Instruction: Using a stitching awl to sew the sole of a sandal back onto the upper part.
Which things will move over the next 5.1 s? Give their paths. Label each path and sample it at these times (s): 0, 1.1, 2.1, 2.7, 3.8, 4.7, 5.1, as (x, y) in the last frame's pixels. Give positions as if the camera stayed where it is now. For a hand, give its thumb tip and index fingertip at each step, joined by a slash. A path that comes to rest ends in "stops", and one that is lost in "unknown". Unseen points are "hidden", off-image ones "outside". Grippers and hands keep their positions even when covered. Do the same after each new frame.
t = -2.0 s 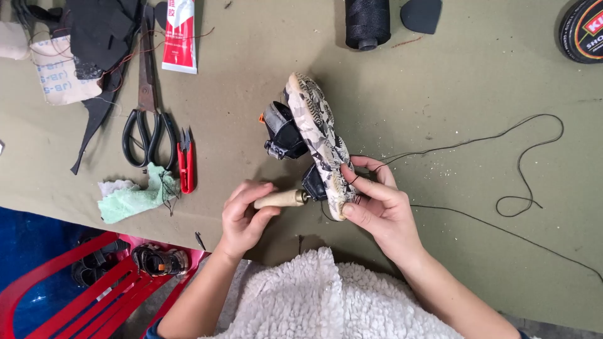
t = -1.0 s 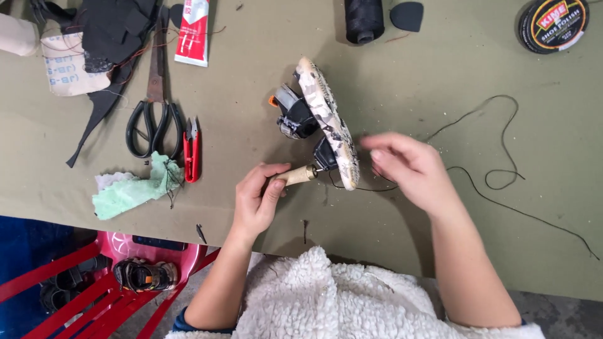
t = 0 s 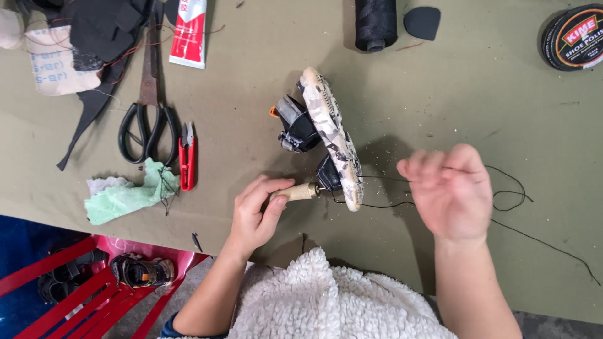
child's black sandal with camouflage sole: (325, 138) (324, 138) (334, 142) (334, 142) (336, 157) stops
wooden-handled stitching awl: (301, 192) (301, 191) (325, 198) (326, 199) (348, 218) (348, 227) (351, 228)
long black sewing thread: (396, 193) (468, 167) (491, 170) (498, 173) stops
left hand: (282, 197)/(291, 184) (282, 194)/(290, 184) (299, 196)/(316, 190) (299, 196)/(318, 191) (341, 235)/(338, 231) (336, 242)/(340, 247) (340, 246)/(334, 247)
right hand: (446, 175)/(447, 175) (368, 188)/(369, 176) (398, 178)/(389, 174) (370, 205)/(392, 174) (387, 179)/(394, 177) (394, 182)/(393, 179) (398, 182)/(395, 178)

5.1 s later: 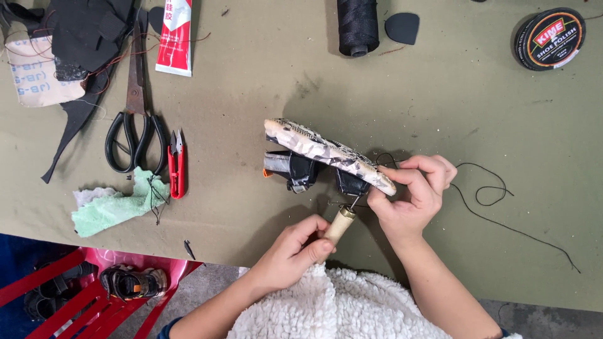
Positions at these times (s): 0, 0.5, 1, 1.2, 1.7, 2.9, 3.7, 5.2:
child's black sandal with camouflage sole: (322, 160) (325, 159) (326, 160) (325, 160) (326, 161) (330, 155) (330, 153) (346, 136)
wooden-handled stitching awl: (340, 225) (340, 226) (342, 227) (342, 228) (340, 227) (345, 232) (341, 235) (338, 248)
left hand: (330, 243)/(325, 245) (328, 243)/(322, 247) (332, 249)/(326, 248) (334, 251)/(326, 250) (337, 252)/(322, 248) (332, 251)/(327, 260) (325, 245)/(340, 262) (329, 262)/(335, 263)
right hand: (384, 178)/(381, 174) (384, 179)/(382, 173) (385, 178)/(384, 173) (384, 180)/(385, 174) (386, 180)/(388, 172) (389, 174)/(390, 167) (387, 172)/(390, 166) (394, 167)/(403, 166)

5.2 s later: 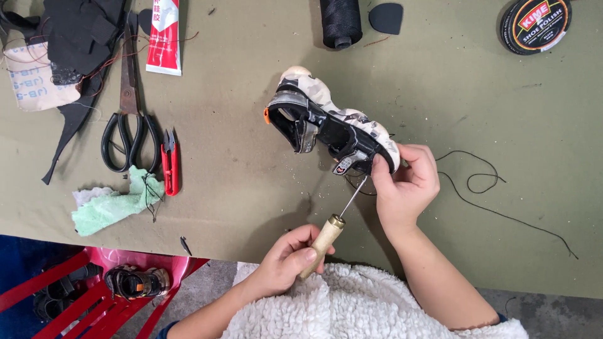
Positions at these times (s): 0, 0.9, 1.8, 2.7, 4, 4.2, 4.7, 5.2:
wooden-handled stitching awl: (326, 236) (322, 221) (315, 208) (316, 201) (322, 190) (317, 192) (306, 196) (312, 187)
left hand: (316, 250)/(324, 252) (310, 230)/(326, 239) (303, 219)/(315, 220) (304, 212)/(312, 214) (306, 207)/(308, 178) (298, 204)/(302, 181) (285, 205)/(300, 188) (299, 191)/(315, 180)
right hand: (378, 154)/(388, 153) (382, 157)/(392, 154) (385, 156)/(393, 150) (384, 159)/(389, 151) (387, 157)/(393, 154) (387, 158)/(394, 153) (387, 154)/(394, 150) (399, 155)/(393, 146)

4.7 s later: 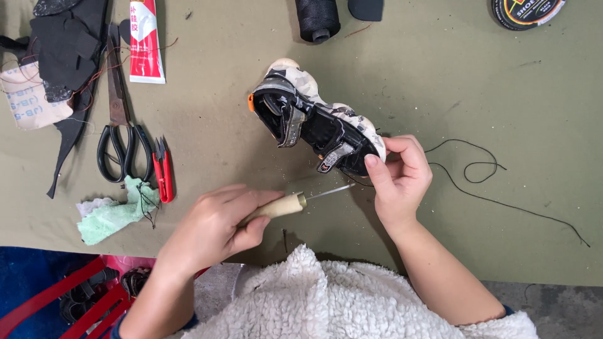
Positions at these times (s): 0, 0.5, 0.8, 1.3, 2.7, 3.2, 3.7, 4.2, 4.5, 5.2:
child's black sandal with camouflage sole: (316, 121) (316, 121) (316, 122) (309, 124) (282, 153) (300, 152) (318, 139) (322, 140) (318, 142) (297, 153)
wooden-handled stitching awl: (285, 204) (294, 193) (260, 215) hidden (256, 104) (300, 99) (333, 85) (331, 85) (328, 91) (300, 104)
long black sewing thread: (465, 142) (466, 143) (467, 143) (455, 141) (403, 148) (418, 153) (454, 157) (448, 153) (444, 153) (417, 153)
left hand: (264, 214)/(279, 196) (280, 199)/(297, 186) (233, 224)/(261, 203) outside (259, 121)/(258, 105) (297, 120)/(291, 105) (326, 107)/(311, 96) (326, 108)/(311, 99) (323, 111)/(310, 105) (297, 122)/(283, 124)
right hand: (369, 154)/(379, 149) (383, 154)/(379, 145) (382, 153)/(379, 146) (370, 160)/(373, 153) (330, 179)/(332, 178) (341, 163)/(340, 169) (387, 133)/(381, 138) (382, 128)/(377, 136) (365, 127)/(363, 141) (368, 146)/(342, 172)

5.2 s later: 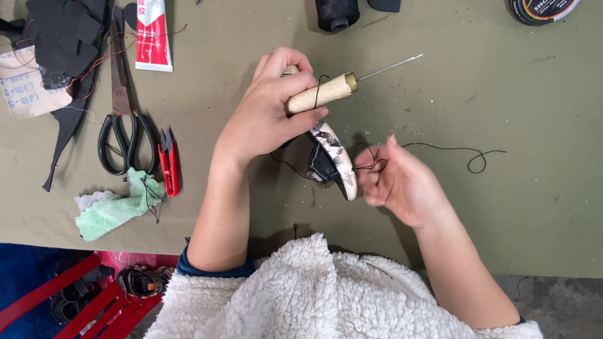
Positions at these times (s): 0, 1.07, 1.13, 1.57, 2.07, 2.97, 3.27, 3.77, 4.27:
child's black sandal with camouflage sole: (322, 143) (314, 146) (314, 145) (316, 145) (326, 142) (336, 113) (338, 110) (338, 112) (334, 116)
wooden-handled stitching awl: (328, 92) (322, 98) (322, 98) (321, 97) (334, 83) (330, 175) (335, 172) (342, 184) (312, 149)
long black sewing thread: (433, 147) (384, 166) (384, 170) (398, 201) (465, 160) (493, 157) (499, 156) (499, 155) (506, 154)
left hand: (324, 111)/(309, 113) (316, 117)/(306, 116) (317, 117)/(306, 116) (317, 116)/(307, 117) (324, 106)/(313, 107) (326, 181)/(329, 156) (332, 179)/(327, 148) (339, 202)/(338, 190) (329, 176)/(330, 172)
right hand: (390, 138)/(361, 164) (467, 128)/(431, 157) (486, 135)/(457, 182) (544, 215)/(514, 239) outside/(595, 104) (382, 154)/(386, 161) (383, 150)/(386, 160) (385, 151)/(388, 161) (383, 160)/(390, 133)

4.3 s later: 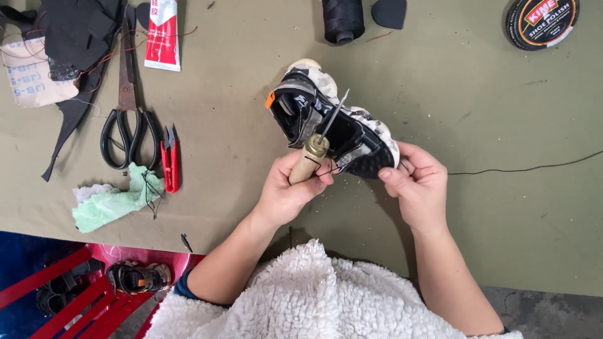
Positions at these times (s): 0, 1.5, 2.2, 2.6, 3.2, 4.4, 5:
child's black sandal with camouflage sole: (334, 124) (338, 123) (336, 139) (337, 137) (336, 136) (336, 130) (293, 154)
wooden-handled stitching awl: (312, 155) (192, 103) (265, 92) (266, 90) (268, 82) (270, 76) (208, 95)
long black sewing thread: (495, 170) (483, 174) (481, 170) (481, 170) (481, 170) hidden (458, 166)
left hand: (327, 182)/(327, 178) (224, 119)/(212, 96) (284, 115)/(276, 90) (282, 112)/(280, 81) (278, 114)/(283, 79) (278, 114)/(285, 80) (220, 119)/(207, 90)
right hand: (379, 170)/(387, 144) (394, 155)/(392, 136) (369, 158)/(382, 152) (377, 153)/(387, 151) (399, 159)/(407, 149) unknown

